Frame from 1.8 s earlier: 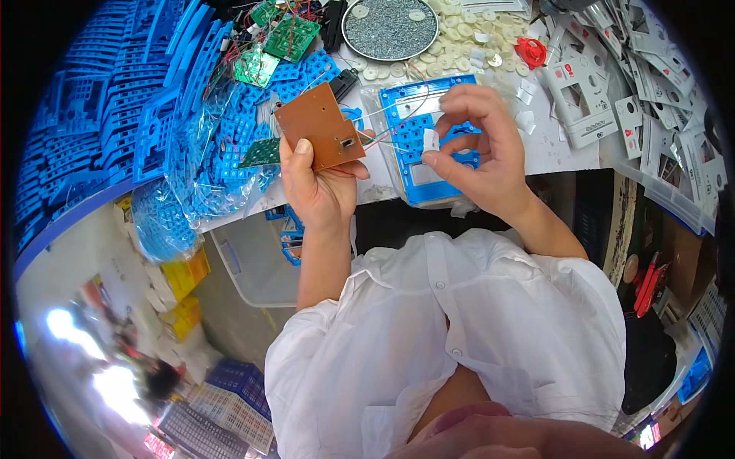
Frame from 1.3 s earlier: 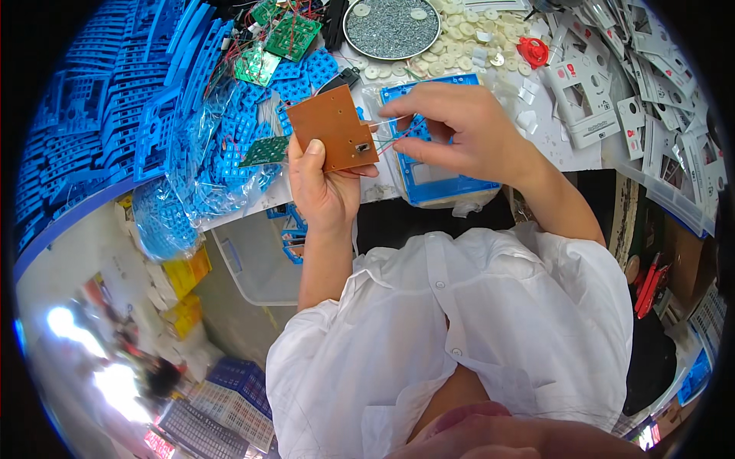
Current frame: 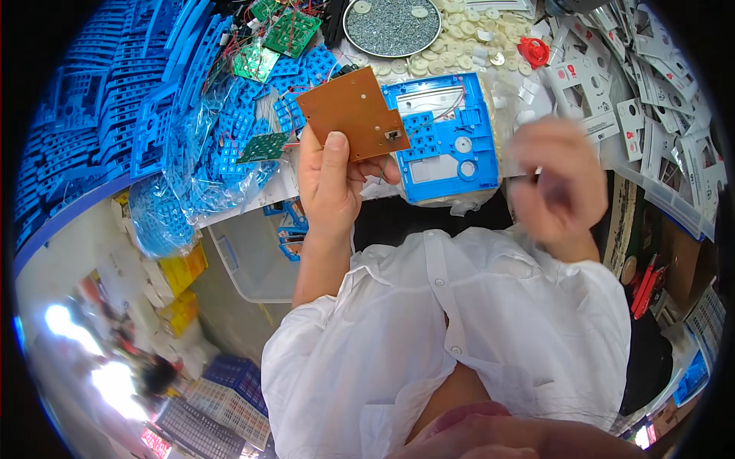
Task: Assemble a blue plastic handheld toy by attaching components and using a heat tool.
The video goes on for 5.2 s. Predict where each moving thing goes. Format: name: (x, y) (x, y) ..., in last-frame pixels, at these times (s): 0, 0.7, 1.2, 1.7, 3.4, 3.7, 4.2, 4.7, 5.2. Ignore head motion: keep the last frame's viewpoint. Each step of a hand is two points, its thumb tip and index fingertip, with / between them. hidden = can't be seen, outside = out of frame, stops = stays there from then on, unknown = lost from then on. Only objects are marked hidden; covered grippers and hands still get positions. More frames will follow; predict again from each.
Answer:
brown circuit board with wires: (351, 116) (436, 163) (431, 126) (420, 138) (421, 133) stops
gray electric screwdriver: hidden hidden hidden hidden hidden (539, 22) (569, 60) (610, 137) (586, 159)
left hand: (335, 133)/(349, 103) (414, 173)/(423, 147) (423, 200)/(431, 173) (427, 218)/(433, 182) (419, 178)/(423, 151) (395, 33)/(384, 28) (379, 3)/(366, 10) (441, 161)/(441, 157) (441, 168)/(444, 163)
right hand: (501, 191)/(507, 150) (427, 160)/(396, 132) (429, 124)/(421, 101) (417, 137)/(414, 111) (517, 124)/(526, 86) unknown

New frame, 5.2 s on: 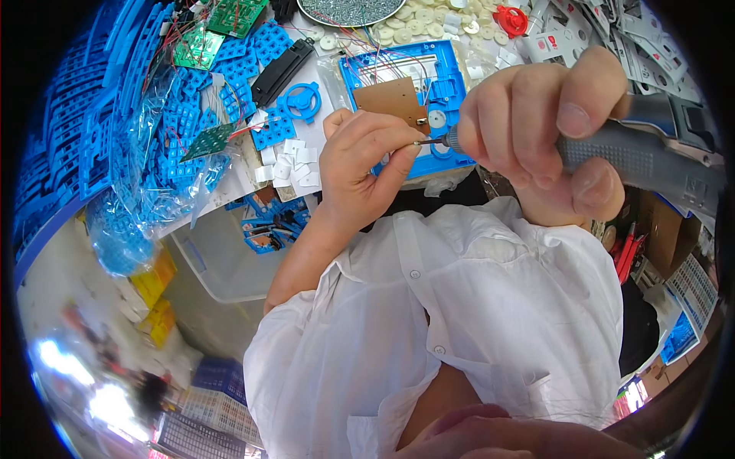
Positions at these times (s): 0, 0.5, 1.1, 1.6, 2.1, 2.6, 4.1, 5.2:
gray electric screwdriver: (620, 155) (628, 158) (558, 133) (541, 179) (562, 153) (595, 136) (605, 138) (497, 53)
left hand: (414, 148)/(418, 142) (417, 146)/(420, 142) (380, 138)/(379, 132) (383, 138)/(379, 135) (393, 141)/(397, 134) (397, 95)/(395, 84) (411, 135)/(411, 130) outside
right hand: (600, 210)/(583, 136) (606, 217)/(592, 138) (425, 165)/(424, 116) (395, 168)/(405, 152) (488, 194)/(453, 119) (523, 160)/(495, 93) (571, 194)/(527, 113) (342, 116)/(360, 95)

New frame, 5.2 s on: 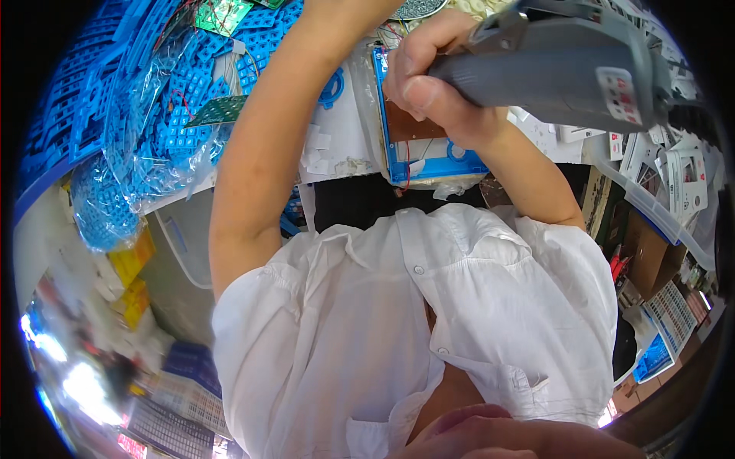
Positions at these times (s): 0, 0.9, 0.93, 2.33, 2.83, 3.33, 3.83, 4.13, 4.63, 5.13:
gray electric screwdriver: (551, 78) (643, 162) (642, 163) (664, 100) hidden hidden hidden hidden hidden hidden
left hand: outside (449, 128)/(451, 123) (450, 128)/(452, 122) (449, 162)/(449, 140) outside (389, 438)/(377, 436) (405, 201)/(391, 194) (368, 100)/(381, 97) (408, 162)/(411, 166) (420, 168)/(420, 185)
right hand: (391, 101)/(408, 85) (603, 183)/(582, 120) (601, 184)/(579, 122) (631, 78)/(624, 23) (631, 52)/(644, 29) (429, 176)/(420, 166) (433, 176)/(437, 171) (429, 166)/(433, 161) (437, 171)/(437, 163) (447, 178)/(446, 168)

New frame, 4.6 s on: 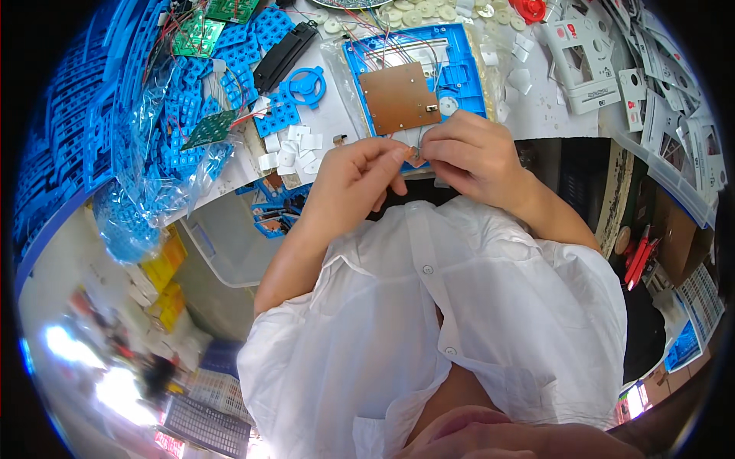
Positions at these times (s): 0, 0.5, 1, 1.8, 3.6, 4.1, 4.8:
left hand: (399, 154)/(406, 157) (411, 159)/(416, 176) (377, 163)/(385, 171) (419, 173)/(425, 154) (420, 172)/(433, 161) (426, 180)/(463, 159) (397, 175)/(401, 158)
right hand: (433, 159)/(427, 152) (445, 166)/(439, 155) (440, 164)/(433, 146) (467, 121)/(444, 114) (493, 154)/(498, 140) (477, 154)/(487, 129) (473, 146)/(473, 129)

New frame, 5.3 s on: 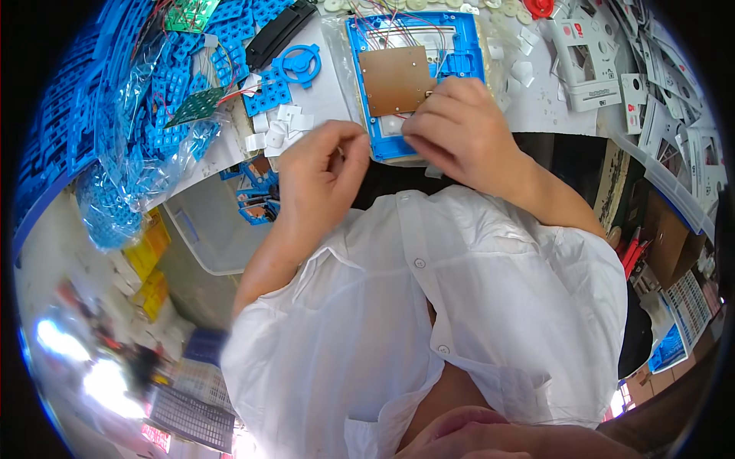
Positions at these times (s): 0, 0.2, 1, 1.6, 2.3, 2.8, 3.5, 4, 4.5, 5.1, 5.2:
small white backing paper square: hidden hidden hidden hidden hidden hidden hidden (410, 135) (407, 139) (386, 127) (385, 125)
left hand: (367, 141)/(365, 139) (388, 138)/(405, 158) (398, 152)/(406, 164) (397, 152)/(404, 160) (399, 154)/(400, 163) (404, 153)/(400, 158) (406, 143)/(408, 136) (405, 136)/(395, 143) (406, 135)/(401, 156) (388, 129)/(371, 139) (389, 127)/(371, 138)
right hand: (416, 143)/(410, 131) (425, 143)/(424, 132) (429, 163)/(421, 144) (430, 159)/(424, 145) (426, 159)/(421, 143) (428, 143)/(422, 135) (441, 145)/(429, 128) (431, 142)/(420, 126) (435, 150)/(417, 128) (426, 168)/(411, 141) (421, 165)/(407, 133)

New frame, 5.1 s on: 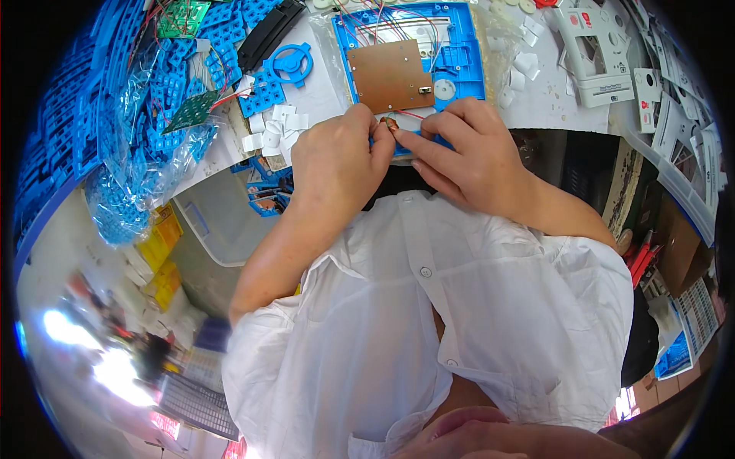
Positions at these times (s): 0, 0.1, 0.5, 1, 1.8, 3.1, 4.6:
small white backing paper square: (382, 124) (382, 122) (381, 120) (345, 116) (283, 114) hidden (332, 180)
left hand: (385, 126)/(368, 136) (386, 124)/(367, 136) (386, 124)/(369, 137) (380, 122)/(364, 134) (283, 124)/(279, 142) (311, 212)/(310, 209) (377, 25)/(357, 21)
right hand: (425, 166)/(407, 139) (420, 163)/(403, 131) (414, 168)/(402, 121) (418, 182)/(397, 123) (417, 173)/(379, 120) (422, 157)/(379, 123) (419, 19)/(430, 15)

